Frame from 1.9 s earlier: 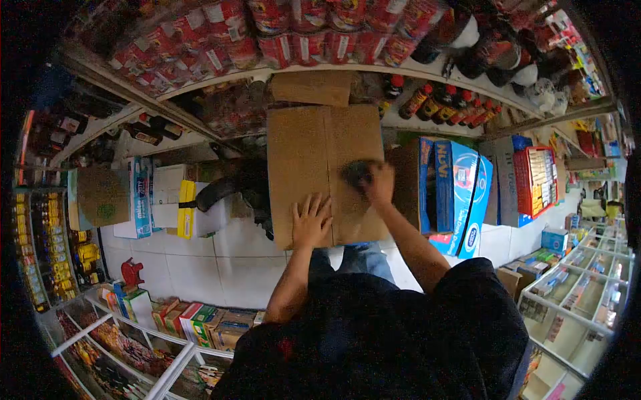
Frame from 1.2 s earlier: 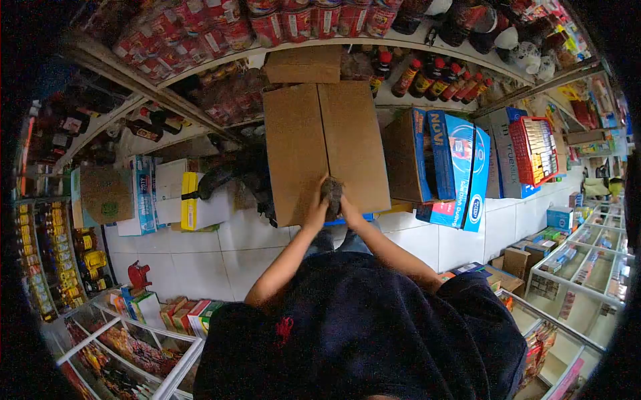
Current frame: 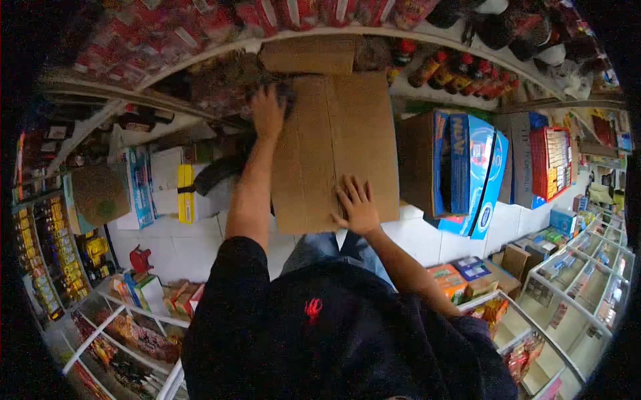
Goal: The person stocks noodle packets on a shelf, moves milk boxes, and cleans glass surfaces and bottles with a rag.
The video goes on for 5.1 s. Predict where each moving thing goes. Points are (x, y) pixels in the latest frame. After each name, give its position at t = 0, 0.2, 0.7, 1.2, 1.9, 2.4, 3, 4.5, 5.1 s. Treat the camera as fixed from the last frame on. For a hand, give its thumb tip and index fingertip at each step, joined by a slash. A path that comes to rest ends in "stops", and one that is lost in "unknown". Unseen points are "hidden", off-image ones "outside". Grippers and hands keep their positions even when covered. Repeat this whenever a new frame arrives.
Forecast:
dark multicolored rag: (278, 98) (272, 135) (292, 123) (295, 223) (467, 269) (488, 226) (495, 164) (498, 172) (487, 213)
left hand: (284, 106)/(273, 89) (279, 141)/(264, 125) (298, 127)/(289, 106) (304, 233)/(295, 216) (455, 266)/(459, 251) (474, 233)/(477, 214) (466, 229)/(470, 211) (463, 229)/(453, 208) (460, 231)/(453, 208)
right hand: (333, 218)/(337, 189) (333, 215)/(338, 186) (332, 214)/(338, 186) (334, 217)/(340, 187) (467, 281)/(480, 257) (486, 233)/(495, 221) (496, 167)/(499, 154) (498, 177)/(497, 176) (488, 217)/(487, 213)

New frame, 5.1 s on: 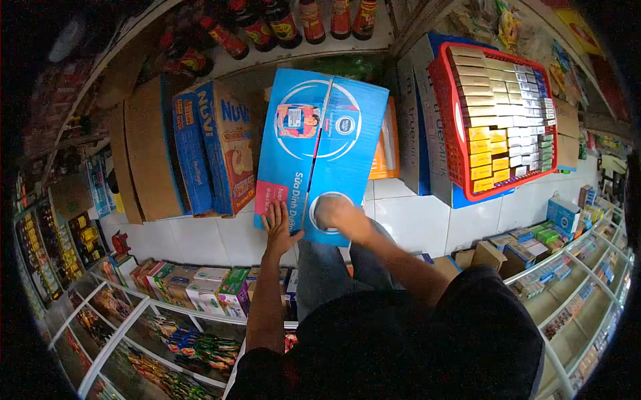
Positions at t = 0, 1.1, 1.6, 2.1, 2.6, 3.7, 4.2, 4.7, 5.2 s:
dark multicolored rag: (325, 213) (279, 141) (293, 73) (267, 151) (293, 239) (146, 282) (90, 275) (81, 280) (48, 250)
left hand: (303, 232)/(281, 202) (305, 239)/(298, 228) (319, 239)/(303, 228) (331, 238)/(305, 228) (326, 234)/(302, 227) (132, 290)/(137, 284) (99, 290)/(101, 290) (83, 285)/(84, 283) (44, 250)/(44, 245)
right hand: (330, 220)/(324, 213) (281, 148)/(279, 145) (301, 78)/(297, 62) (272, 159)/(268, 156) (292, 236)/(279, 234) (142, 264)/(144, 267) (79, 262)/(82, 261) (76, 273)/(76, 272) (47, 244)/(45, 243)

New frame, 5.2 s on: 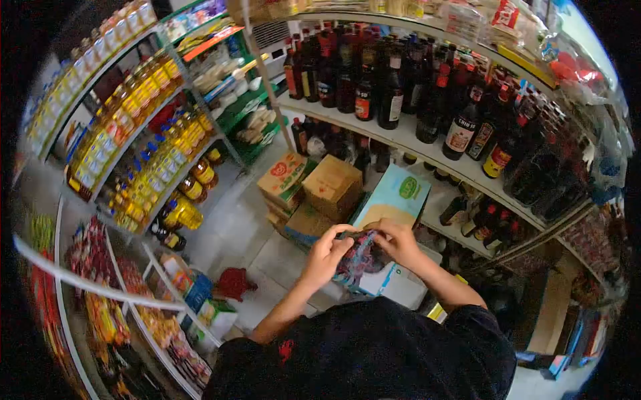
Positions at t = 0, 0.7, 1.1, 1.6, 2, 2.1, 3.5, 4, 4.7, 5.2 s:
dark multicolored rag: (360, 255) (361, 150) (348, 184) (346, 204) (352, 198) (337, 190) (349, 318) (337, 327) (375, 320) (383, 311)
dark Chin-Su sauce bottle: (392, 97) (395, 101) (396, 103) (381, 104) (335, 119) (327, 132) (380, 280) (361, 255) (372, 278) (387, 286)
left hand: (352, 239)/(353, 226) (392, 60)/(388, 49) (414, 62)/(405, 57) (383, 65)/(379, 63) (321, 68)/(324, 60) (320, 105)/(330, 94) (336, 289)/(355, 268) (356, 166)/(367, 157) (364, 275)/(375, 265) (385, 281)/(394, 269)
right hand: (370, 241)/(365, 229) (370, 149)/(380, 139) (357, 180)/(371, 170) (358, 197)/(373, 184) (311, 175)/(347, 157) (292, 182)/(341, 165) (332, 310)/(393, 283) (374, 304)/(382, 284) (400, 321)/(397, 325) (358, 316)/(384, 327)

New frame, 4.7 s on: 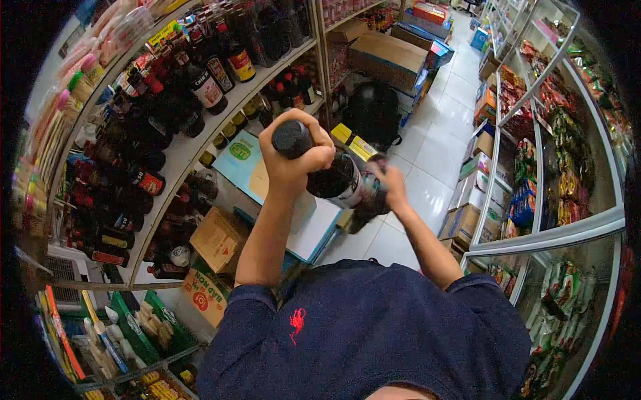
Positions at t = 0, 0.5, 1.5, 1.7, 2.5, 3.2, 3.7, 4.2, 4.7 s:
dark multicolored rag: (370, 195) (365, 161) (387, 206) (349, 208) (392, 157) (285, 179) (190, 161) (248, 163) (247, 161)
dark Chin-Su sauce bottle: (329, 172) (345, 157) (325, 167) (325, 166) (366, 171) (305, 193) (256, 205) (148, 159) (160, 136)
left hand: (331, 146)/(320, 133) (339, 126)/(328, 114) (247, 126)/(244, 107) (306, 147)/(293, 123) (389, 168)/(381, 152) (322, 246)/(297, 196) (267, 248)/(244, 214) (163, 171)/(146, 163) (172, 142)/(152, 143)
right hand: (372, 168)/(376, 174) (369, 188)/(381, 160) (378, 159)/(359, 168) (381, 160)/(351, 157) (350, 196)/(353, 166) (301, 183)/(288, 130) (189, 117)/(180, 122) (245, 192)/(236, 170) (248, 196)/(235, 173)

